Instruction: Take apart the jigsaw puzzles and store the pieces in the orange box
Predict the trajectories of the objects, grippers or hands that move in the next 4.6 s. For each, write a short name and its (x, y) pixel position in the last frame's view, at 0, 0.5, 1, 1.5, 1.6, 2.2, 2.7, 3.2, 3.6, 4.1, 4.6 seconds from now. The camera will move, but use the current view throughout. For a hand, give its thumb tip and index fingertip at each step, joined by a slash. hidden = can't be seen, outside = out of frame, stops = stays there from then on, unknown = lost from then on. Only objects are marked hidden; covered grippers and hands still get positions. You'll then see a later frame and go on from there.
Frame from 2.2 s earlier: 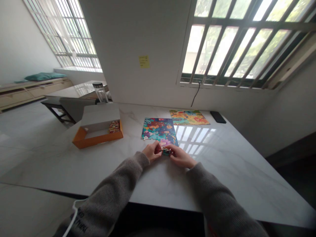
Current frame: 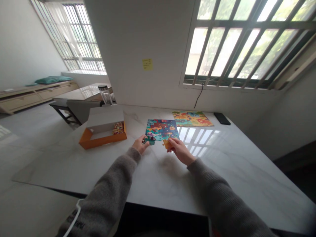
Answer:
stack of puzzle pieces: (150, 139) (159, 145) (163, 151) (162, 152) (163, 152) stops
pink puzzle piece: hidden hidden (169, 144) (169, 144) (169, 144) (169, 144) (169, 140) (174, 144) (170, 151) hidden hidden
left hand: (150, 143)/(149, 141) (160, 147)/(158, 146) (162, 154)/(159, 153) (162, 157)/(160, 154) (163, 157)/(160, 154) stops
right hand: (169, 139)/(167, 143) (171, 146)/(166, 144) (170, 152)/(164, 149) (166, 155)/(163, 150) (166, 156)/(162, 148) (168, 149)/(167, 144) (169, 140)/(167, 136) (176, 144)/(175, 144) (173, 153)/(170, 145) (169, 156)/(163, 151) (178, 150)/(176, 142)

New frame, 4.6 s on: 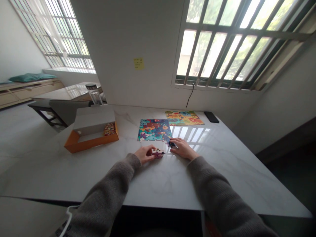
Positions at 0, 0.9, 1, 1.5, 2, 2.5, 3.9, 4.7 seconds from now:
blue puzzle piece with orange back: (172, 144) (169, 136) (168, 138) (171, 138) (169, 145) hidden hidden hidden
left hand: (156, 157)/(156, 153) (156, 156)/(156, 152) (156, 156)/(156, 152) (156, 156)/(155, 152) (155, 156)/(155, 152) (156, 157)/(155, 151) (140, 140)/(142, 137) (142, 135)/(144, 133)
right hand: (171, 148)/(169, 141) (169, 138)/(169, 138) (168, 140)/(168, 140) (174, 135)/(173, 139) (171, 142)/(172, 142) (162, 153)/(160, 152) stops

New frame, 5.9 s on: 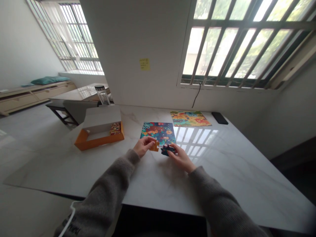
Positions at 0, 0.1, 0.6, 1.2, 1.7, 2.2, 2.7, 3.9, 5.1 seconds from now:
stack of puzzle pieces: (168, 150) (168, 150) (168, 151) (164, 154) (151, 143) (149, 141) (148, 141) (161, 151) (152, 148)
left hand: (155, 142)/(155, 142) (157, 144)/(154, 143) (165, 152)/(166, 148) (164, 158)/(166, 150) (151, 145)/(152, 141) (150, 142)/(149, 137) (150, 142)/(150, 138) (159, 155)/(158, 151) (153, 152)/(149, 149)
right hand: (168, 152)/(167, 149) (169, 151)/(168, 149) (166, 153)/(166, 149) (168, 159)/(164, 153) (172, 148)/(170, 141) (171, 146)/(168, 140) (170, 145)/(166, 143) (168, 153)/(165, 150) (165, 147)/(167, 145)

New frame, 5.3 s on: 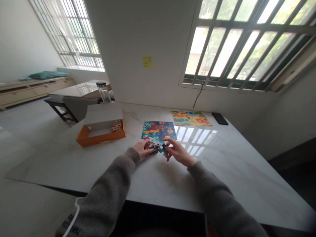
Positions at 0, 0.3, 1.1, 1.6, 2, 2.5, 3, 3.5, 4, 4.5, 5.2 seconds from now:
stack of puzzle pieces: (154, 146) (152, 147) (147, 148) (148, 147) (149, 147) (148, 148) (151, 143) (154, 145) (152, 144) (152, 145) (153, 148)
left hand: (155, 150)/(151, 146) (154, 153)/(151, 147) (147, 153)/(146, 147) (147, 153)/(147, 146) (146, 151)/(149, 138) (146, 152)/(151, 140) (153, 143)/(149, 142) (153, 144)/(154, 145) (152, 144)/(151, 139) (153, 149)/(151, 140) (152, 154)/(150, 144)
right hand: (165, 148)/(163, 141) (159, 153)/(154, 151) (159, 147)/(158, 140) (158, 142)/(157, 142) (158, 142)/(157, 142) (161, 141)/(160, 142) (165, 144)/(161, 141) (166, 146)/(158, 140) (167, 148)/(163, 139) (167, 149)/(165, 142) (158, 152)/(156, 150)

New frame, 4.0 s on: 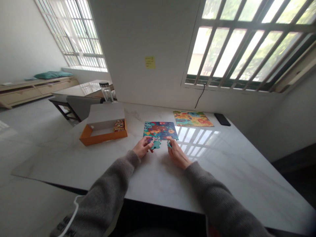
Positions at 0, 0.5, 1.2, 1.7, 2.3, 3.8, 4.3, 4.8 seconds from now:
stack of puzzle pieces: (154, 144) (154, 145) (154, 148) (147, 144) (153, 155) stops
dark blue jigsaw puzzle: (160, 131) (160, 131) (160, 131) (160, 131) (169, 141) (176, 145) stops
left hand: (154, 144)/(152, 139) (155, 149)/(153, 140) (153, 154)/(152, 144) (146, 147)/(146, 140) (149, 159)/(152, 151) (152, 162)/(152, 154) stops
right hand: (169, 149)/(164, 139) (169, 150)/(167, 142) (160, 152)/(158, 150) (174, 138)/(173, 135) (186, 156)/(183, 152) (163, 149)/(158, 149) (162, 161)/(151, 160) (170, 151)/(166, 149)

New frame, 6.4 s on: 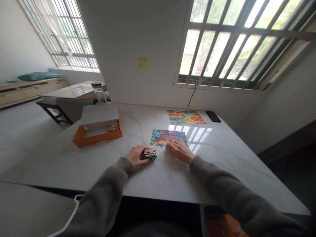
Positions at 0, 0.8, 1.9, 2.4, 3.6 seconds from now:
right hand: (172, 149)/(168, 147) (169, 147)/(169, 147) (159, 154)/(153, 149) (162, 159)/(164, 153) (184, 155)/(182, 150)

